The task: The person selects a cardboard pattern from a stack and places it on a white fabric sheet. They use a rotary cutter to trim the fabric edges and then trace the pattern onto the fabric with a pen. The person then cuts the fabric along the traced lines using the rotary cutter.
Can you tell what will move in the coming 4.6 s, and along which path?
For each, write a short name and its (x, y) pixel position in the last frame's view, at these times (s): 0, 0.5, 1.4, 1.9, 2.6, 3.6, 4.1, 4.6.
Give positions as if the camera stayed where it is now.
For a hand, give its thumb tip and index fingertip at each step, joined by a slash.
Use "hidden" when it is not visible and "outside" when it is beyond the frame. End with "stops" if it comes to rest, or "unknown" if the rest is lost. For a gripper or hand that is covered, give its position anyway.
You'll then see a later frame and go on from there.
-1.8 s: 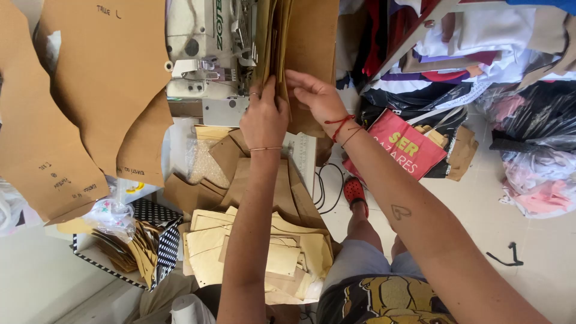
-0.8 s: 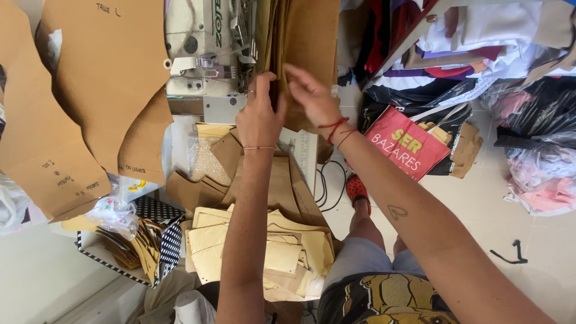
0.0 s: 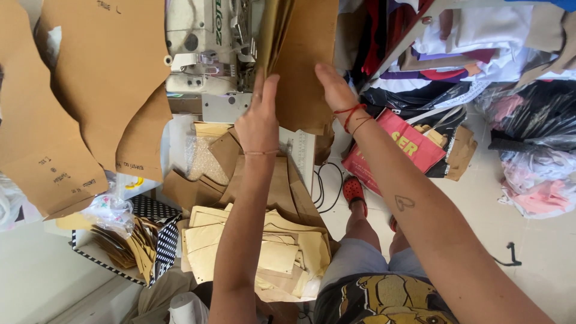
stack of cardboard patterns: (279, 38) (286, 37) (287, 38) (283, 35) (334, 65) outside outside outside
left hand: (263, 97)/(277, 77) (276, 110)/(282, 91) (282, 90)/(277, 71) (270, 99)/(269, 67) (261, 206)/(282, 188) outside outside outside
right hand: (319, 64)/(322, 61) (322, 83)/(327, 67) (312, 79)/(322, 50) (318, 78)/(322, 63) (314, 49)/(315, 52) outside outside outside

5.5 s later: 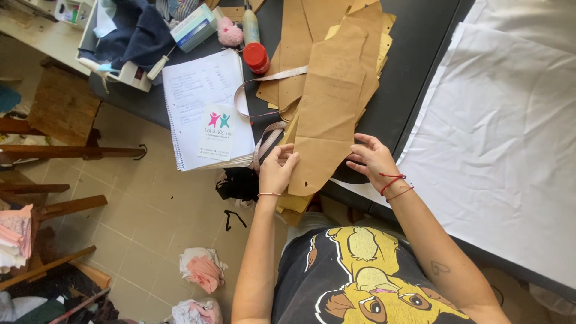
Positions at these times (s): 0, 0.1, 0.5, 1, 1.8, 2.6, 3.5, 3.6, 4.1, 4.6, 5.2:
stack of cardboard patterns: (335, 99) (356, 151) stops
brown cardboard bodice pattern: (328, 108) (332, 108) (392, 128) (536, 209) (537, 216) (527, 213) (480, 162) (478, 163) stops
white fabric sheet: (500, 144) (500, 144) (500, 144) (524, 167) (550, 173) (525, 167) (481, 194) (479, 193) (474, 195) (467, 195) (469, 195)
left hand: (297, 156)/(294, 145) (307, 156)/(306, 147) (372, 170)/(367, 160) (391, 190)/(386, 179) (407, 201)/(390, 187) (412, 161)/(400, 162) (417, 164)/(410, 171) (418, 166)/(409, 172) (411, 166)/(406, 173) (401, 169)/(392, 170) (393, 177)/(382, 175)
right hand: (351, 147)/(355, 134) (354, 147)/(360, 136) (416, 171)/(423, 156) outside outside outside (546, 188)/(550, 177) (544, 190)/(548, 178) (541, 192)/(547, 179) (534, 192)/(541, 182) (534, 192)/(540, 182)

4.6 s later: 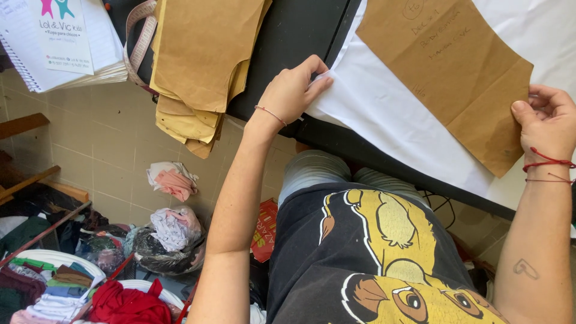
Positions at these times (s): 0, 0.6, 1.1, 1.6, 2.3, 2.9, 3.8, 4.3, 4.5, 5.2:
brown cardboard bodice pattern: (447, 65) (449, 65) (452, 70) (451, 66) (447, 62) (447, 62) (447, 62) (451, 51) (445, 47) (494, 40)
white fabric sheet: (423, 112) (427, 114) (421, 118) (424, 115) (433, 100) (435, 100) (435, 100) (475, 70) (489, 61) outside
left hand: (328, 81)/(319, 82) (323, 93)/(307, 90) (322, 90)/(308, 88) (324, 88)/(310, 90) (354, 60)/(346, 68) (353, 63)/(345, 72) (344, 73)/(336, 72) (286, 112)/(281, 106) (311, 105)/(299, 95) (347, 107)/(341, 108)
right hand: (516, 103)/(530, 88) (515, 103)/(529, 88) (516, 100)/(529, 86) (516, 101)/(530, 87) (369, 116)/(379, 109) (369, 119)/(382, 112) (361, 127)/(371, 125) (489, 75)/(540, 46) (479, 80)/(520, 60) outside

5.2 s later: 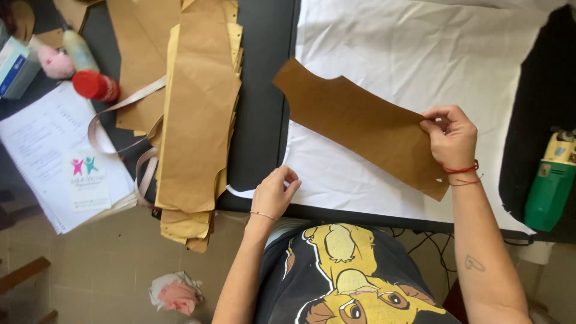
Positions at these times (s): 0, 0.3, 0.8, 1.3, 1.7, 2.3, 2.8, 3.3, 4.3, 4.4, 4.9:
brown cardboard bodice pattern: (364, 124) (394, 180) (384, 180) (355, 135) (266, 104) (268, 134) hidden hidden hidden hidden hidden
green electric rotary cutter: (553, 180) (553, 180) (553, 180) (553, 180) (553, 180) (573, 178) outside outside outside stops
left hand: (297, 183)/(294, 184) (302, 209)/(298, 203) (292, 182)/(290, 173) (274, 139)/(253, 115) (196, 129)/(188, 137) (342, 197)/(336, 186) (501, 249)/(526, 246) (477, 251)/(489, 249) (439, 249)/(453, 244) (445, 246)/(460, 242) (454, 242)/(468, 239)
right hand: (424, 121)/(427, 117) (426, 148)/(421, 138) (420, 163)/(419, 152) (412, 121)/(417, 118) (405, 107)/(420, 84) (547, 181)/outside outside outside outside outside outside

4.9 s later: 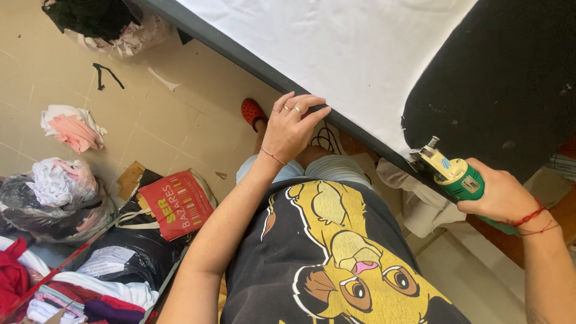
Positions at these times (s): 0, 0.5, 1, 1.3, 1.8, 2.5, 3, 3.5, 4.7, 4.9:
white fabric sheet: (342, 50) (342, 50) (348, 39) (344, 43) (353, 37) (365, 19) outside stops
green electric rotary cutter: (456, 177) (438, 159) (452, 175) (447, 164) (435, 154) (406, 131) (370, 103) (327, 78) outside outside
left hand: (311, 110)/(327, 111) (309, 107)/(325, 107) (360, 133)/(372, 137) (363, 136)/(378, 136) (355, 132)/(372, 132) (316, 106)/(325, 107) (242, 79)/(256, 67) (207, 52)/(214, 27) (105, 28)/(111, 11) (86, 1)/outside
right hand: (464, 207)/(457, 174) (445, 190)/(443, 156) (460, 205)/(454, 170) (452, 194)/(449, 163) (442, 183)/(438, 150) (411, 160)/(414, 134) (376, 135)/(378, 102) (335, 109)/(342, 81) (203, 29)/(220, 3) (177, 12)/outside

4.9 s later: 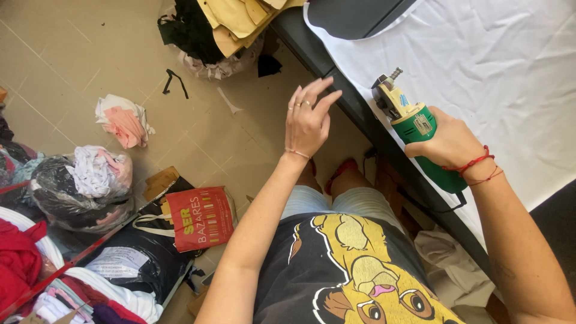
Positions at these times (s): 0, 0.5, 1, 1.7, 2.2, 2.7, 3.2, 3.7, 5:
white fabric sheet: (486, 90) (494, 77) (472, 81) (472, 81) (472, 81) (459, 90) (459, 102) (473, 107) (494, 104)
green electric rotary cutter: (412, 124) (387, 90) (405, 99) (484, 181) (548, 249) (537, 257) stops
thin white fabric strip: hidden hidden (308, 125) outside hidden hidden hidden hidden hidden
left hand: (319, 109)/(339, 93) (308, 72)/(324, 58) (205, 102)/(192, 80) (228, 92)/(227, 81) (413, 132)/(405, 132) (383, 66)/(378, 56) (378, 56)/(376, 42) (384, 51)/(383, 44) outside
right hand: (408, 150)/(417, 128) (367, 114)/(388, 86) (374, 129)/(388, 92) (469, 184)/(465, 178) (544, 256)/outside (572, 270)/outside (484, 227)/(484, 225) (526, 224)/(524, 224) (566, 192)/(573, 185)

